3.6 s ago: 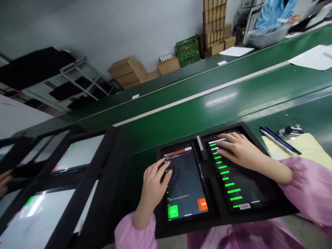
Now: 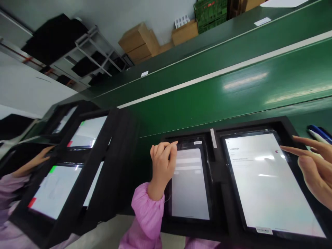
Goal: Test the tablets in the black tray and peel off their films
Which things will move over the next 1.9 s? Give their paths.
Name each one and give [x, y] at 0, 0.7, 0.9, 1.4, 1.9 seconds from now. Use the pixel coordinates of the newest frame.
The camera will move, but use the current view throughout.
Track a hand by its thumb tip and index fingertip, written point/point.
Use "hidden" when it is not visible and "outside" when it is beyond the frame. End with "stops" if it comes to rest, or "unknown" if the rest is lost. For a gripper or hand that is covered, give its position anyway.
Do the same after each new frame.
left hand: [174, 147]/[178, 144] [174, 142]/[178, 142] [190, 143]/[193, 140] [191, 138]/[195, 139] [188, 163]/[189, 170]

